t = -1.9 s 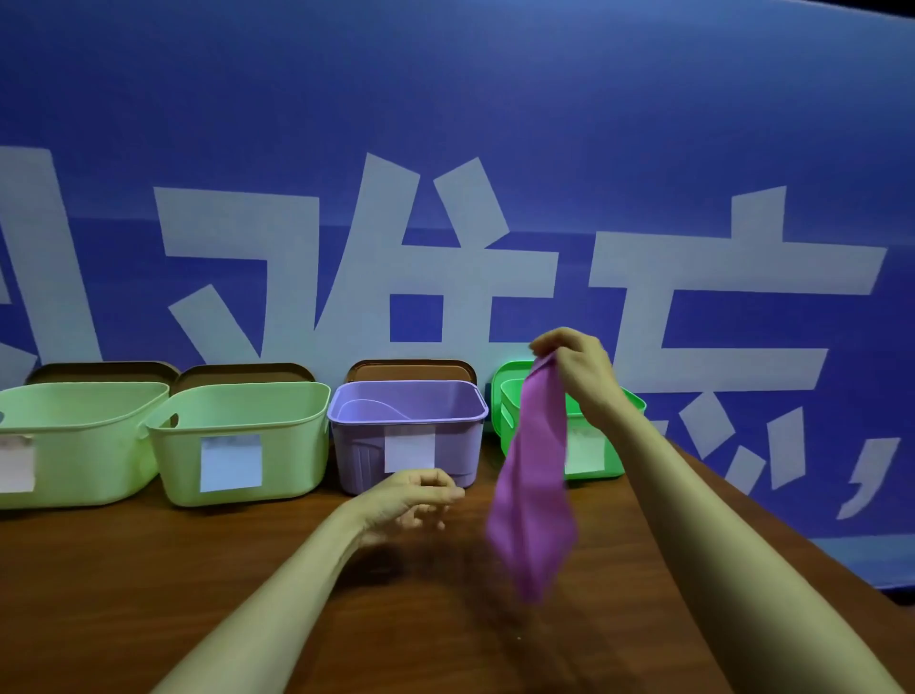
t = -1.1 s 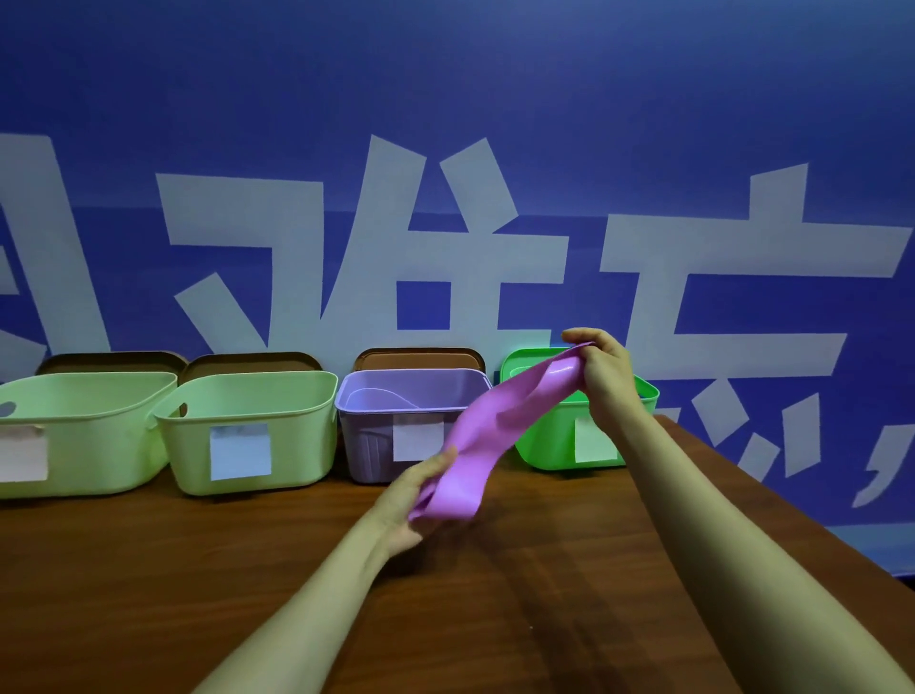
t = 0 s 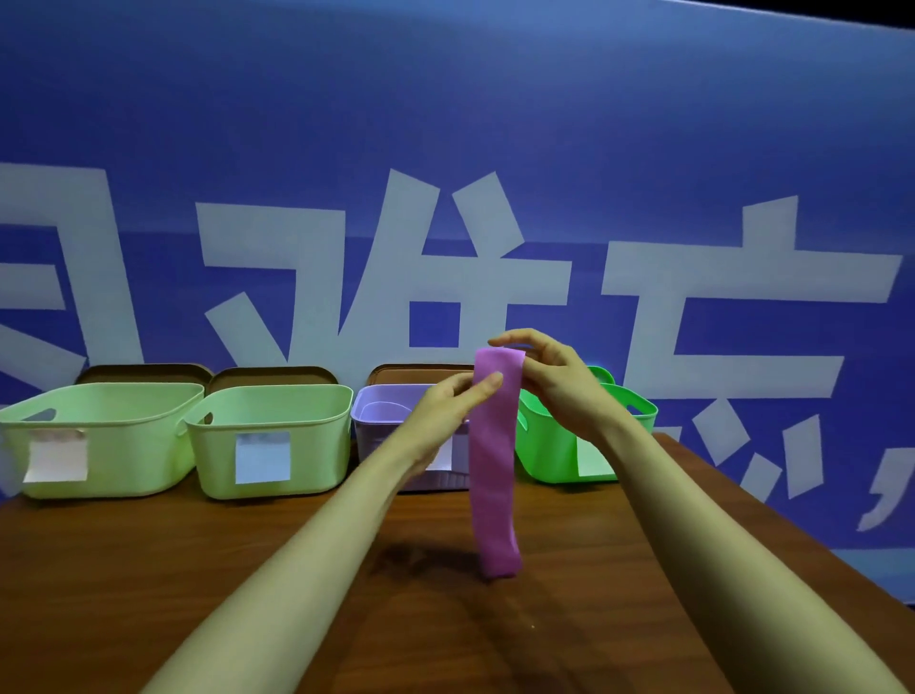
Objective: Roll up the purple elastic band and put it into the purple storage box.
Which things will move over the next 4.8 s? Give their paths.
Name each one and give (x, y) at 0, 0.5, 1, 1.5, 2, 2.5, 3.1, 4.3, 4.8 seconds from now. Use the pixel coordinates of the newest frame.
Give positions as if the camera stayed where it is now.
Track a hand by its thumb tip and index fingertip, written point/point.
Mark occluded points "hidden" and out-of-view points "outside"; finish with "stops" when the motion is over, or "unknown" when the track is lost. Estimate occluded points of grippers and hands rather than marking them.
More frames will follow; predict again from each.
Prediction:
purple elastic band: (493, 461) (477, 476) (493, 449) (497, 467) (483, 495) (491, 521) (487, 691) (480, 649) (478, 647)
left hand: (501, 380)/(503, 379) (507, 376)/(497, 386) (502, 479)/(511, 482) (498, 454)/(501, 438) (480, 492)/(484, 479) (486, 521)/(491, 501) (455, 551)/(448, 542) (461, 523)/(463, 519) (461, 523)/(463, 517)
right hand: (506, 362)/(490, 348) (514, 357)/(500, 354) (520, 331)/(508, 325) (515, 352)/(508, 345) (500, 362)/(494, 358) (499, 365)/(493, 361) (462, 531)/(458, 527) (476, 526)/(468, 516) (479, 517)/(471, 524)

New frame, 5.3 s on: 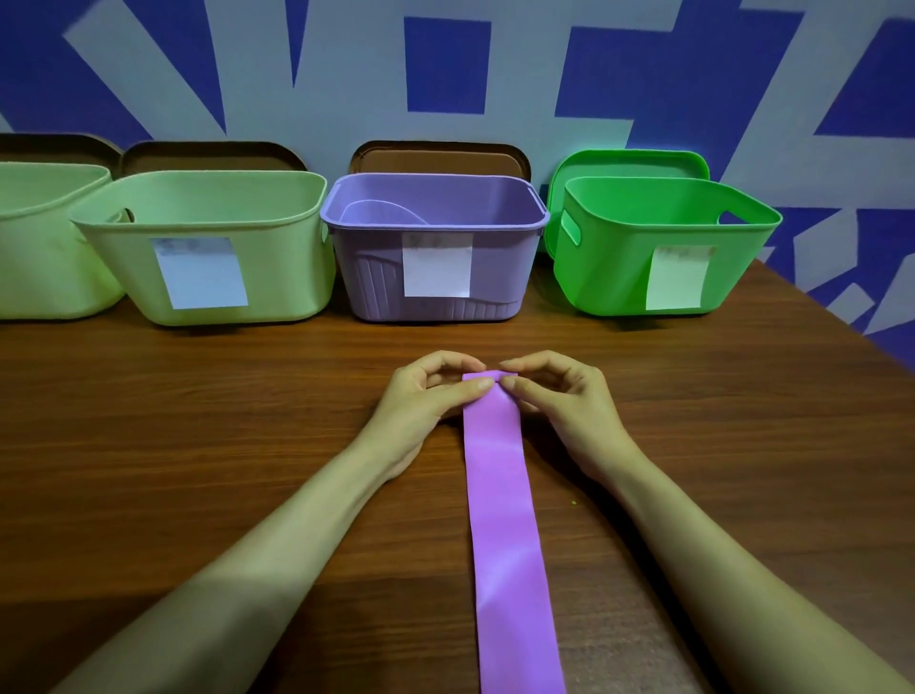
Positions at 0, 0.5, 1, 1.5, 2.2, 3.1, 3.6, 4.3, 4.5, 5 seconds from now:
purple elastic band: (503, 522) (499, 518) (501, 517) (499, 515) (502, 512) (499, 509) (497, 501) (504, 488) (505, 482) (504, 474)

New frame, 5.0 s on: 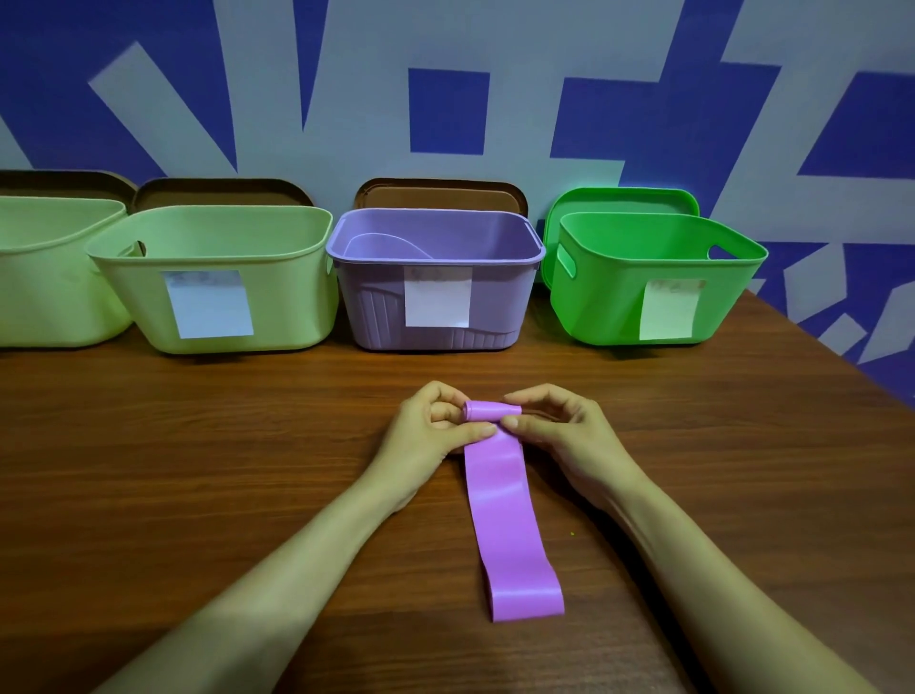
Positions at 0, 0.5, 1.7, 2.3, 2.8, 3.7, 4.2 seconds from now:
purple elastic band: (503, 507) (497, 493) (497, 474) (491, 461) (487, 448) (488, 437) (497, 420)
left hand: (493, 428)/(473, 407) (491, 419)/(476, 404) (493, 413)/(485, 408) (492, 429)/(487, 401) (503, 437)/(489, 409) (491, 423)/(488, 386) (505, 438)/(495, 402)

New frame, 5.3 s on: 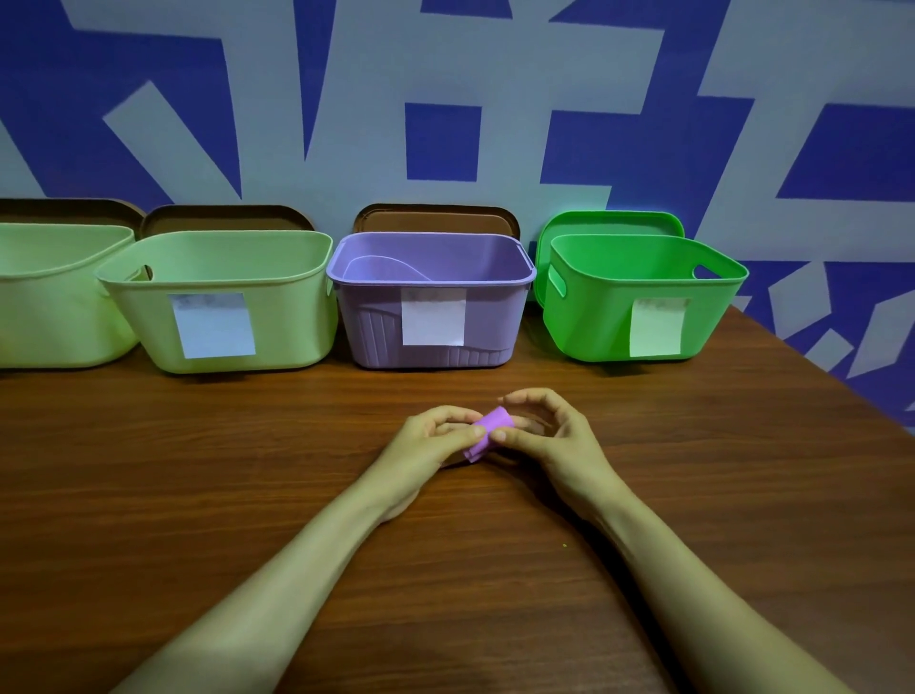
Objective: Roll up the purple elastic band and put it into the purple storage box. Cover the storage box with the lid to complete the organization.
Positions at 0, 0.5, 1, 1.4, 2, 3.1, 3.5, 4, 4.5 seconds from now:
purple elastic band: (489, 431) (475, 389) (455, 264) (432, 205) (438, 309) (449, 317) (438, 316) stops
left hand: (483, 431)/(488, 419) (471, 397)/(482, 378) (446, 268)/(452, 256) (425, 199)/(423, 194) (399, 278)/(412, 287) (397, 274)/(412, 280) (337, 184)/(343, 186) (39, 111)/(59, 135) outside
right hand: (493, 441)/(500, 406) (485, 383)/(479, 374) (464, 256)/(462, 257) (433, 196)/(441, 191) (433, 309)/(446, 319) (442, 306)/(445, 297) (387, 164)/(387, 168) (120, 100)/(133, 119) (123, 193)/(135, 208)

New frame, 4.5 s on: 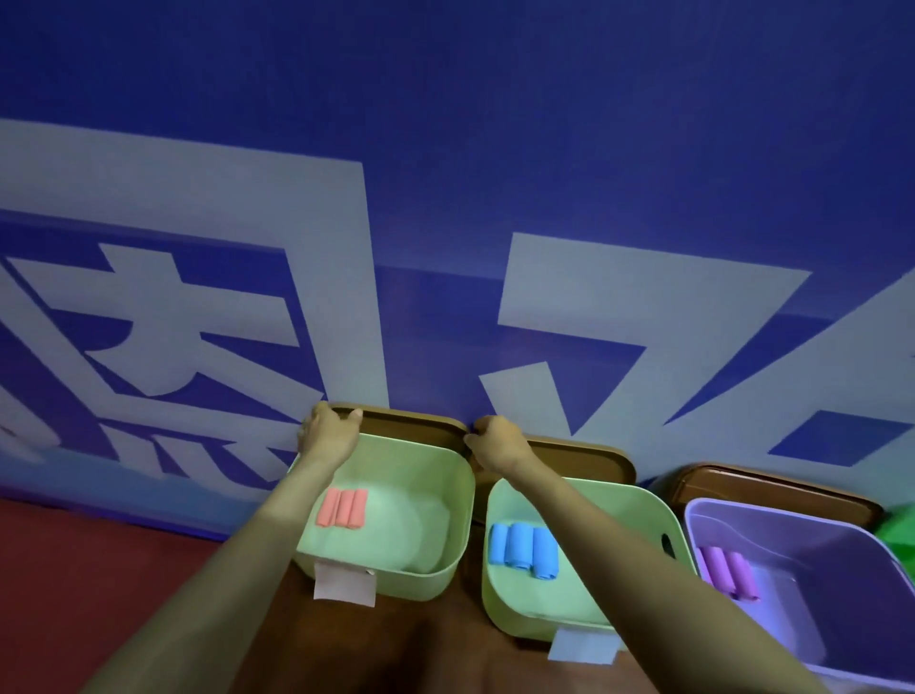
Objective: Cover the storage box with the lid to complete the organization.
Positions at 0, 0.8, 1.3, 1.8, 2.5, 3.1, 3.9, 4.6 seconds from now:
brown plastic lid: (400, 428) (393, 427) (373, 426) (380, 497) (369, 504) (361, 503) (366, 500) (369, 499)
left hand: (353, 408)/(328, 407) (323, 390)/(315, 413) (283, 389)/(284, 401) (291, 521)/(283, 484) (295, 511)/(271, 484) (288, 511)/(262, 481) (306, 492)/(281, 458) (352, 460)/(292, 436)
right hand: (471, 435)/(471, 439) (453, 428)/(447, 428) (462, 444)/(451, 432) (442, 514)/(483, 491) (426, 539)/(459, 509) (430, 516)/(457, 496) (439, 487)/(463, 478) (451, 450)/(445, 464)

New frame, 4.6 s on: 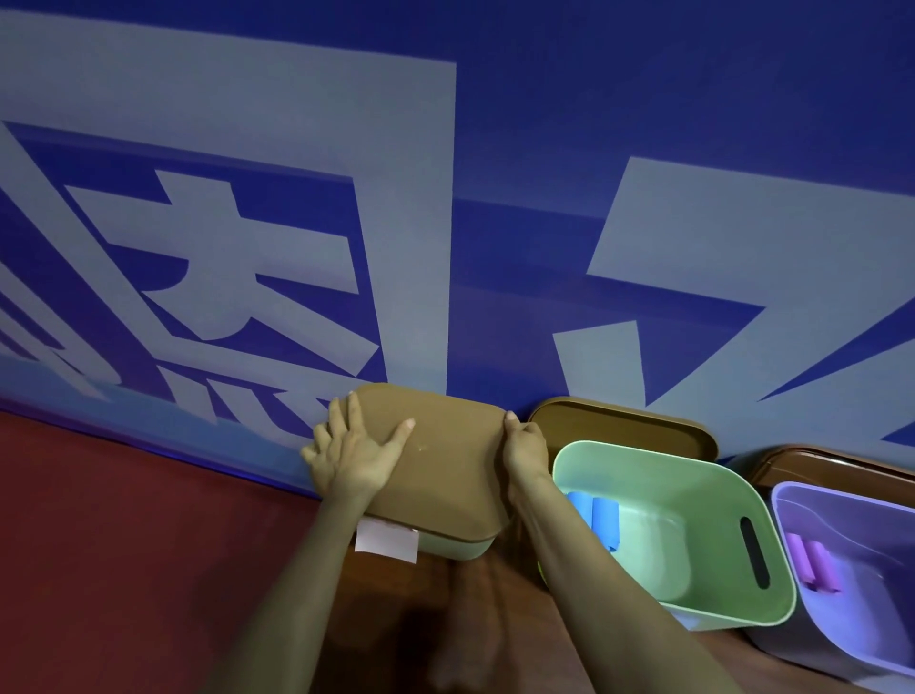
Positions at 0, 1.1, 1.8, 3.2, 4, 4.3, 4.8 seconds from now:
brown plastic lid: (623, 429) (623, 429) (655, 423) (664, 523) (656, 530) (652, 528) (648, 514)
left hand: (410, 416)/(347, 388) (560, 429)/(546, 408) (573, 376)/(551, 382) (578, 530)/(556, 485) (579, 550)/(561, 496) (591, 527)/(620, 484) (662, 506)/(638, 455)
right hand: (512, 413)/(504, 427) (656, 440)/(650, 434) (738, 423)/(730, 439) (751, 581)/(777, 554) (744, 594)/(755, 560) (710, 540)/(741, 504) (735, 464)/(722, 479)

